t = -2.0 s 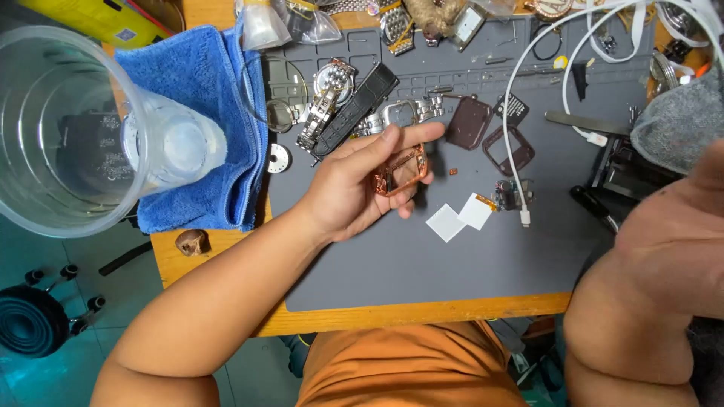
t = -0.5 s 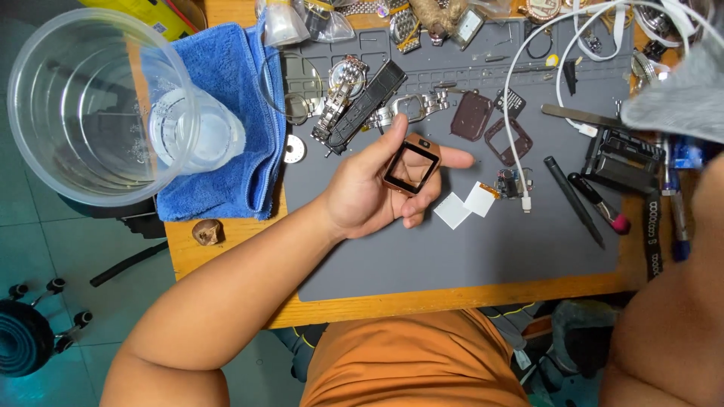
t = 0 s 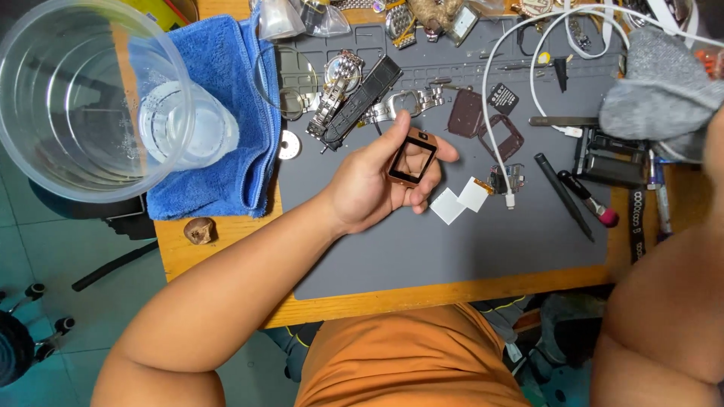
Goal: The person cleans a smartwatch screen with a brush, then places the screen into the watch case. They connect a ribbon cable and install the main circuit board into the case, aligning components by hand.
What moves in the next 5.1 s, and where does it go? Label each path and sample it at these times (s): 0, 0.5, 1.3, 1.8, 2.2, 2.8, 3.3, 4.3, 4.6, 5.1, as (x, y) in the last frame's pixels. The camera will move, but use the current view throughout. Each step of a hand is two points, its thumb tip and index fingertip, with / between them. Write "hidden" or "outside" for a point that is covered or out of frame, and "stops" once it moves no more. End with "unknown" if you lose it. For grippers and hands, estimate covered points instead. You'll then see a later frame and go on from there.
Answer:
rose-gold smartwatch case: (412, 157) (412, 155) hidden hidden hidden hidden (407, 164) (429, 190) (424, 186) (418, 181)
gray cleaning cloth: hidden hidden (428, 103) (424, 121) (431, 125) (429, 135) (520, 140) (680, 148) stops
left hand: (402, 114)/(456, 160) (400, 110)/(457, 156) (375, 127)/(417, 143) (374, 127)/(425, 123) (378, 132)/(416, 125) (368, 113)/(419, 147) (386, 116)/(452, 170) (414, 213)/(448, 139) (406, 206)/(419, 144) (398, 201)/(409, 156)

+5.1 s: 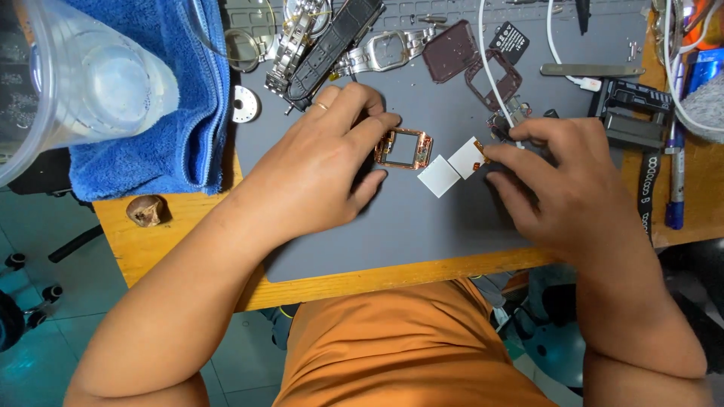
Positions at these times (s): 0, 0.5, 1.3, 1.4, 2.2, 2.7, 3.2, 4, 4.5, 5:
rose-gold smartwatch case: (404, 149) (402, 149) (407, 155) (409, 154) (418, 167) (419, 160) stops
tiny orange flex-cable component: (476, 166) (465, 160) (441, 147) (439, 147) (421, 150) (415, 141) (415, 142) (424, 144) (420, 144) (417, 149)
left hand: (380, 174)/(393, 118) (380, 170)/(388, 123) (384, 159)/(401, 130) (384, 159)/(404, 128) (407, 154)/(419, 135) (401, 145)/(417, 123) (399, 138)/(422, 123) (404, 145)/(427, 124) (407, 146)/(427, 122) (413, 154)/(426, 130)
right hand: (494, 173)/(488, 152) (474, 168)/(474, 157) (446, 156)/(504, 107) (442, 156)/(500, 105) (454, 137)/(466, 132) (462, 128)/(466, 114) (450, 131)/(444, 117) (441, 142)/(434, 120) (435, 145)/(431, 123) (432, 146)/(430, 129)

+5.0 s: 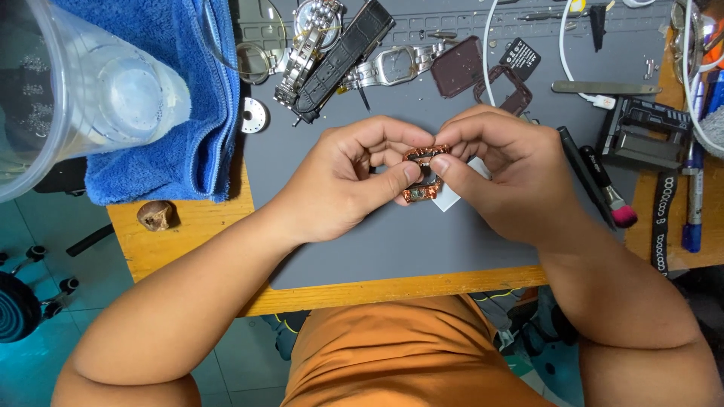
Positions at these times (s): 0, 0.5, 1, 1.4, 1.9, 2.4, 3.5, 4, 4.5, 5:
rose-gold smartwatch case: (424, 174) (419, 176) (417, 172) (402, 153) (352, 166) (371, 136) (395, 141) (396, 145) (387, 142) (395, 149)
small main circuit board: hidden hidden hidden hidden hidden hidden (534, 140) (534, 140) (578, 140) (564, 193)
left hand: (417, 171)/(431, 146) (417, 170)/(425, 151) (412, 165)/(422, 142) (384, 133)/(404, 112) (368, 160)/(387, 138) (365, 104)/(383, 96) (381, 114)/(396, 105) (380, 118)/(398, 109) (373, 115)/(391, 106) (383, 124)/(403, 115)
right hand: (438, 162)/(436, 145) (434, 166)/(430, 149) (462, 139)/(451, 131) (457, 135)/(448, 135) (455, 140)/(447, 144) (519, 128)/(518, 128) (541, 158)/(552, 113) (562, 148)/(566, 106) (618, 132)/(628, 94) (611, 191)/(644, 185)

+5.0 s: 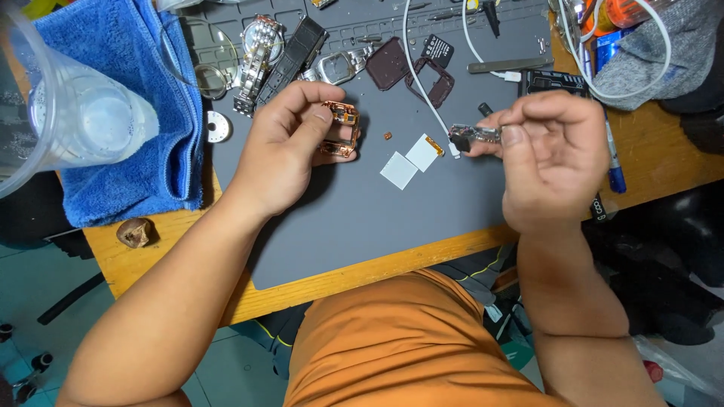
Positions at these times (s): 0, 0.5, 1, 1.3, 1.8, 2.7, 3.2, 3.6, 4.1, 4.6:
rose-gold smartwatch case: (339, 129) (337, 130) (333, 125) (334, 118) (341, 115) (348, 109) (343, 136) stops
square watch screen, black front and pale back: (398, 171) (398, 171) (398, 171) (396, 169) (387, 121) (395, 153) (387, 141) (361, 163) (363, 166) (354, 160)
white backlight panel with orange ribbon cable: (424, 153) (424, 153) (417, 137) (421, 132) stops
small main circuit board: (475, 136) (444, 190) (435, 192) stops
left hand: (325, 108)/(341, 100) (323, 109)/(339, 100) (314, 108)/(332, 90) (313, 111)/(328, 85) (318, 111)/(335, 81) (322, 108)/(342, 71) (345, 139)/(347, 99) (343, 149)/(389, 131) (341, 167)/(380, 129) (334, 163)/(366, 122)
right hand: (508, 127)/(526, 114) (464, 203)/(462, 209) (423, 172)/(418, 152) (394, 185)/(381, 146) (384, 125)/(384, 112) (410, 155)/(412, 148) (406, 138)/(409, 139) (390, 167)/(389, 174) (380, 182)/(376, 180) (371, 210)/(357, 192)

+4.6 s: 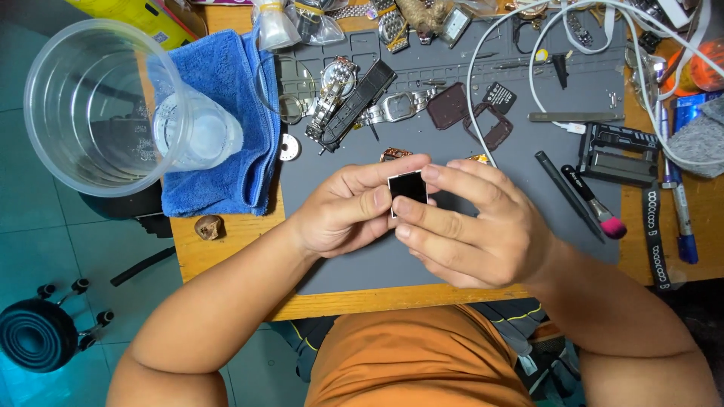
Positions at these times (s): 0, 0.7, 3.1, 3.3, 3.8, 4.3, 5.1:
square watch screen, black front and pale back: (407, 192) (408, 173) (401, 177) (399, 171) (403, 177) (399, 163) (405, 174)
pink-bristled brush with black handle: (593, 201) (593, 201) hidden (496, 167) (458, 191) (483, 187) (484, 167)
left hand: (389, 196)/(424, 161) (389, 181)/(420, 143) (384, 180)/(423, 155) (381, 174)/(423, 147) (385, 184)/(423, 157) (384, 170)/(416, 139) (386, 180)/(418, 150)
right hand: (417, 245)/(407, 227) outside outside (468, 177)/(470, 150) (434, 193)/(444, 169) (461, 182)/(475, 166) (460, 155)/(475, 145)

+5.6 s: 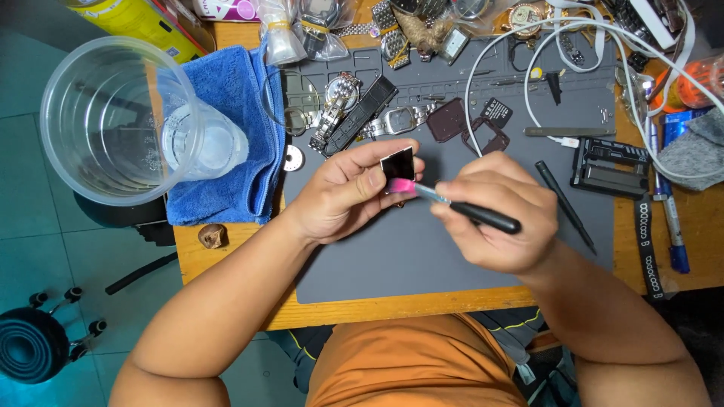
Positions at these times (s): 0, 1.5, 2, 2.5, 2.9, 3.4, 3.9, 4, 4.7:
square watch screen, black front and pale back: (398, 168) (402, 170) (391, 175) (377, 170) (397, 192) (405, 195) (408, 178) stops
pink-bristled brush with black handle: (455, 206) (433, 261) (622, 212) (584, 203) (579, 212) stops
left hand: (383, 177)/(409, 146) (387, 179)/(412, 147) (371, 177)/(404, 128) (353, 175)/(377, 109) (374, 198)/(393, 127) (383, 214)/(404, 138) (388, 193)/(413, 136) (389, 191)/(417, 136) (385, 188)/(407, 131)
right hand: (434, 200)/(442, 186) (414, 257)/(414, 241) (584, 208)/(580, 200) (543, 200)/(592, 146) (412, 203)/(436, 197) (414, 185)/(440, 180) (600, 205)/(594, 194) (585, 225)/(588, 208) (409, 197)/(434, 158)

